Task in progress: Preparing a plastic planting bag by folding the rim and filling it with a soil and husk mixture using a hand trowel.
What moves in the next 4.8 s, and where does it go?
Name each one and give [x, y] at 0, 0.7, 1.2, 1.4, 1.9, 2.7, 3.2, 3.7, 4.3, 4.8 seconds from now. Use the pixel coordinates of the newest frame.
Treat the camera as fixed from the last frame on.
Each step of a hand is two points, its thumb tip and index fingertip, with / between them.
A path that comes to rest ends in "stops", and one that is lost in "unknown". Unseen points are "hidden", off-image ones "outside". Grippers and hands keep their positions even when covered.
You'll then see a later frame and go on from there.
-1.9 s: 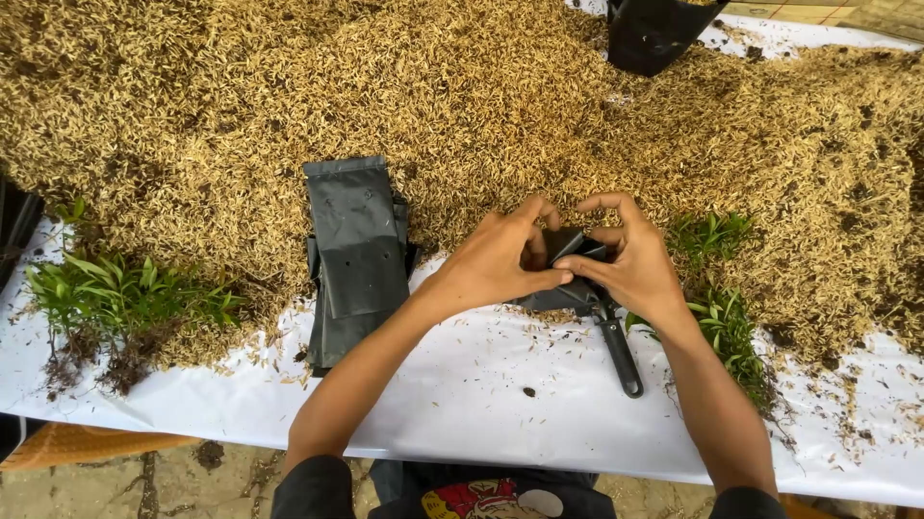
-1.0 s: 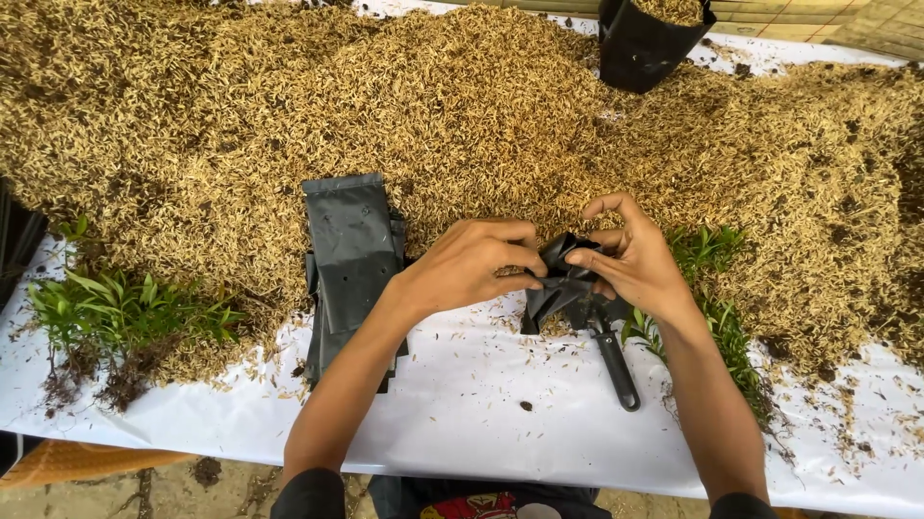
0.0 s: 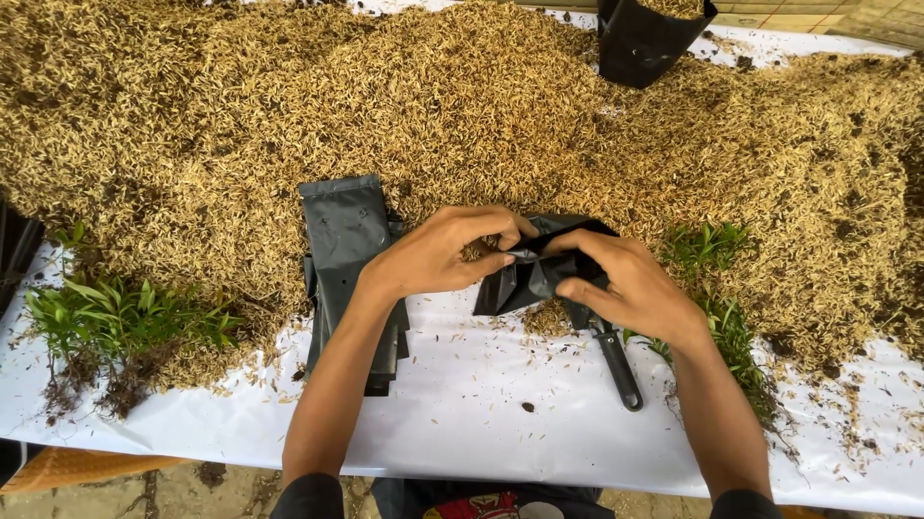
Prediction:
black plastic planting bag: [541, 267] [544, 292] [546, 265] [561, 256] [540, 262] [532, 258] [528, 255] [530, 246] [536, 250] [521, 261]
left hand: [511, 259]/[515, 254] [503, 259]/[514, 251] [510, 351]/[548, 205] [529, 329]/[545, 203] [512, 304]/[525, 207] [467, 289]/[481, 246] [465, 306]/[474, 271] [466, 288]/[472, 278] [464, 285]/[471, 283] [477, 295]/[476, 280]
right hand: [556, 280]/[543, 256] [564, 344]/[559, 322] [561, 311]/[533, 306] [564, 316]/[551, 306] [522, 332]/[521, 269] [573, 306]/[538, 284] [553, 293]/[534, 277] [568, 286]/[546, 252] [564, 320]/[547, 281] [554, 300]/[537, 283]

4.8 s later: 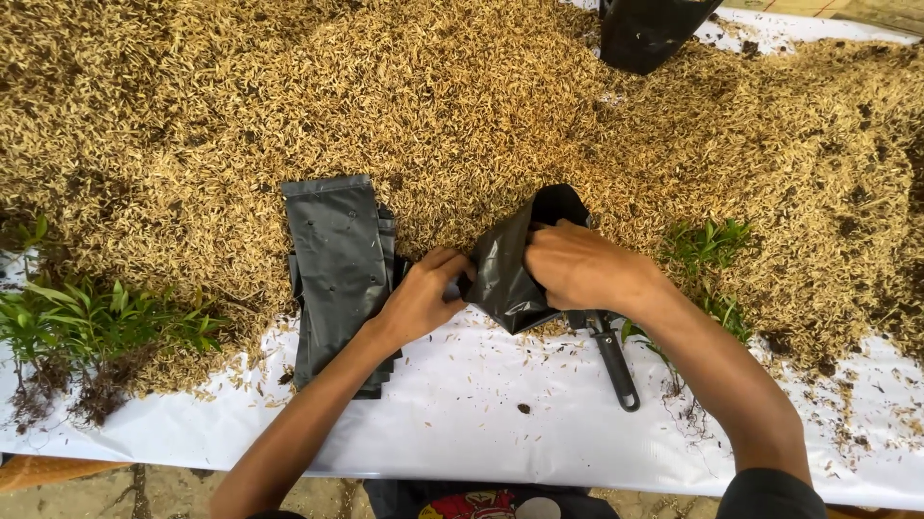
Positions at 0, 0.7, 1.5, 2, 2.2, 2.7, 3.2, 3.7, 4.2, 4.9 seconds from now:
black plastic planting bag: [520, 259] [520, 250] [517, 268] [516, 281] [512, 298] [517, 273] [501, 248] [506, 253] [496, 236] [503, 235]
black hand trowel: [603, 339] [603, 339] [587, 216] [625, 263] [581, 261] [579, 186] [629, 329] [598, 231] [641, 320] [615, 216]
left hand: [474, 294]/[472, 279] [459, 289]/[467, 286] [463, 291]/[469, 292] [474, 294]/[456, 302] [476, 298]/[447, 306] [469, 293]/[447, 308] [477, 294]/[455, 295] [472, 291]/[456, 298] [469, 292]/[455, 283] [480, 281]/[453, 289]
right hand: [554, 301]/[536, 283] [607, 297]/[607, 278] [603, 242]/[596, 211] [668, 289]/[639, 261] [578, 273]/[557, 250] [600, 227]/[594, 208] [670, 350]/[644, 327] [618, 251]/[598, 228] [689, 351]/[658, 328] [638, 250]/[627, 233]

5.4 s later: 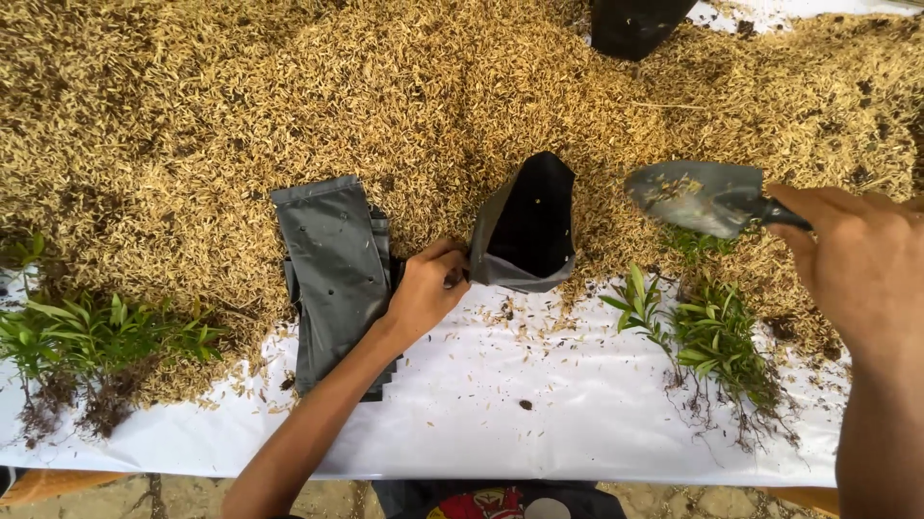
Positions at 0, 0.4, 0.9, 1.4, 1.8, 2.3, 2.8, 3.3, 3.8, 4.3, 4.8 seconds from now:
black plastic planting bag: [525, 226] [520, 225] [522, 228] [521, 226] [523, 226] [520, 232] [516, 237] [531, 238] [525, 263] [518, 252] [523, 255]
black hand trowel: [715, 202] [686, 165] [617, 164] [647, 150] [684, 129] [596, 201] [601, 233] [628, 227] [742, 161] [562, 240] [569, 238]
left hand: [459, 276]/[467, 273] [466, 270]/[471, 269] [471, 268]/[469, 271] [466, 273]/[468, 270] [465, 281]/[474, 272] [466, 283]/[475, 273] [429, 256]/[468, 221] [496, 241]/[506, 238] [469, 292]/[468, 303] [477, 284]/[478, 278] [462, 260]/[473, 250]
right hand: [768, 217]/[768, 189] [719, 174]/[705, 147] [623, 175]/[619, 154] [657, 146]/[660, 145] [702, 128]/[708, 107] [604, 202]/[678, 187] [609, 227]/[576, 203] [632, 231]/[601, 210] [693, 187]/[688, 169] [548, 253]/[543, 228] [571, 249]/[555, 237]

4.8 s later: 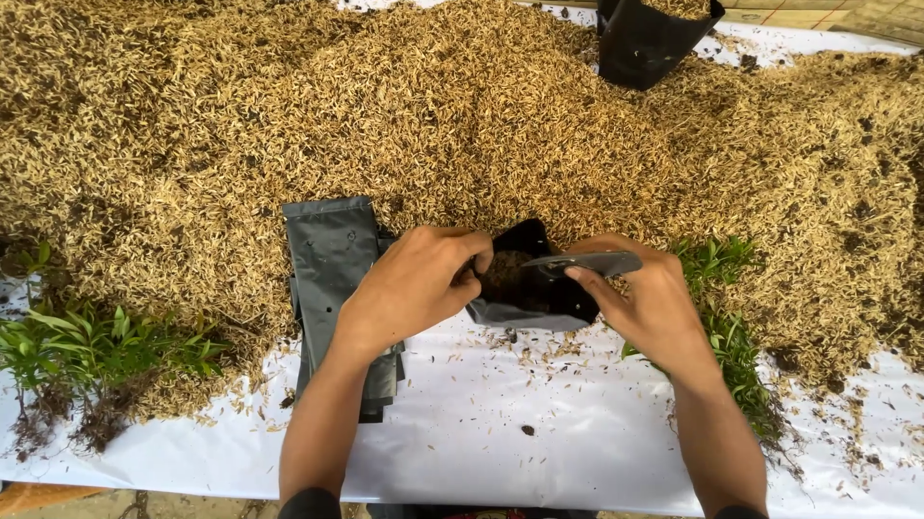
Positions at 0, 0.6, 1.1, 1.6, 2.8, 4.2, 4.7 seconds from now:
black hand trowel: [577, 265] [611, 257] [568, 293] [558, 291] [751, 127] [612, 189] [633, 176]
left hand: [471, 284]/[482, 274] [490, 260]/[503, 258] [485, 251]/[503, 250] [477, 267]/[493, 259] [485, 258]/[497, 261] [488, 262]/[502, 250] [508, 275]/[516, 263]
right hand: [579, 276]/[563, 264] [593, 257]/[589, 246] [569, 294]/[556, 281] [559, 285]/[550, 276] [750, 154]/[751, 114] [618, 199]/[627, 195] [648, 188]/[654, 168]

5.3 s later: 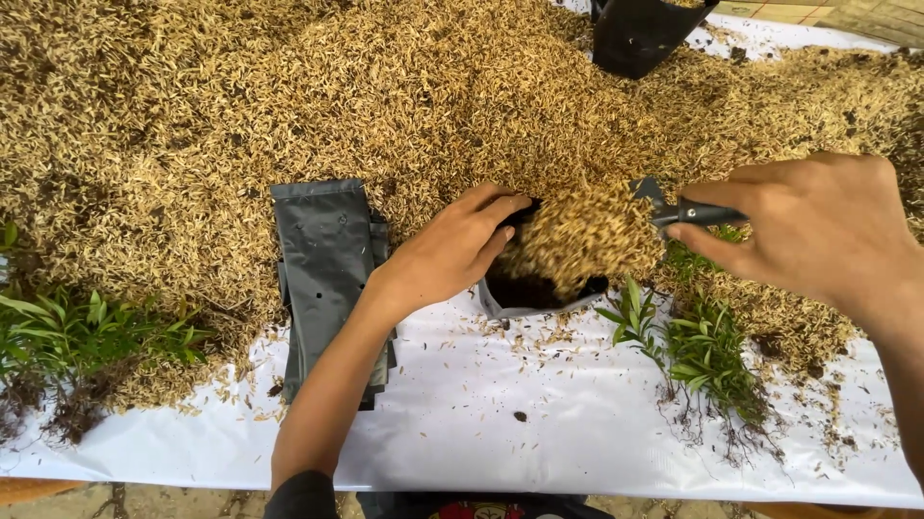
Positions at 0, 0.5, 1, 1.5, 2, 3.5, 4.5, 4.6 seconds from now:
black hand trowel: [650, 212] [655, 205] [659, 159] [617, 238] [603, 224] [585, 252] [577, 274] [584, 273]
thin dry twig: hidden hidden [525, 219] [516, 219] [494, 212] [421, 371] stops
left hand: [508, 233]/[530, 200] [497, 243]/[512, 230] [489, 236]/[520, 209] [513, 240]/[518, 192] [480, 204]/[489, 201] [492, 235]/[499, 221] [485, 242]/[496, 231] [486, 243]/[497, 233]
right hand: [677, 231]/[693, 204] [677, 207]/[729, 174] [577, 210]/[571, 189] [584, 255]/[587, 238] [576, 241]/[569, 219] [560, 258]/[562, 244] [561, 281]/[562, 269] [570, 276]/[573, 270]

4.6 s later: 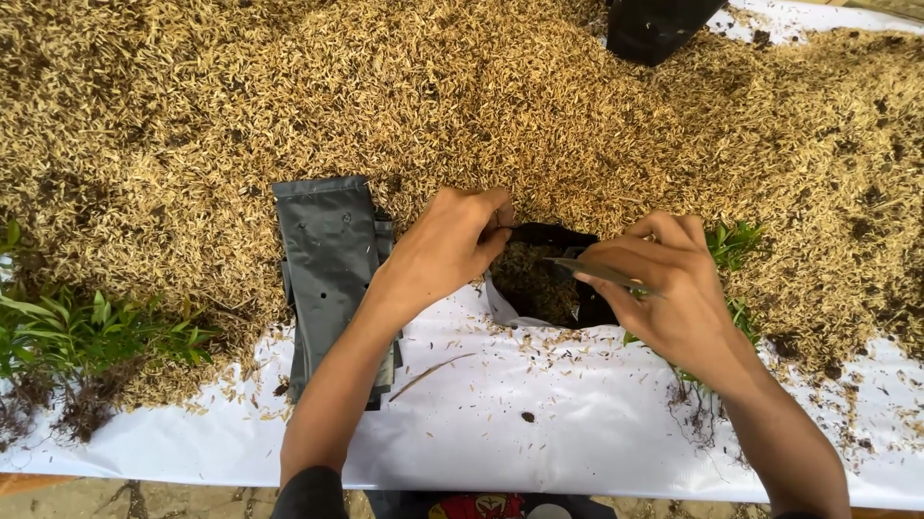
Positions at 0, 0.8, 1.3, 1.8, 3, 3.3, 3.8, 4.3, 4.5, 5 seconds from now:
black hand trowel: [599, 275] [798, 125] [672, 173] [657, 146] [648, 155] [677, 167] [669, 224] [655, 249] [682, 261] [677, 154]
left hand: [496, 243]/[508, 233] [479, 220]/[488, 215] [522, 275]/[522, 262] [515, 247]/[522, 240] [515, 242]/[524, 234] [548, 251]/[558, 230] [527, 225]/[527, 229] [513, 246]/[507, 218] [500, 240]/[506, 226] [499, 243]/[508, 218]
right hand: [584, 279]/[587, 272] [750, 146]/[757, 141] [720, 210]/[712, 188] [678, 158]/[677, 124] [669, 166]/[659, 140] [700, 184]/[687, 150] [694, 243]/[683, 199] [657, 244]/[674, 195] [689, 242]/[688, 223] [618, 230]/[620, 206]

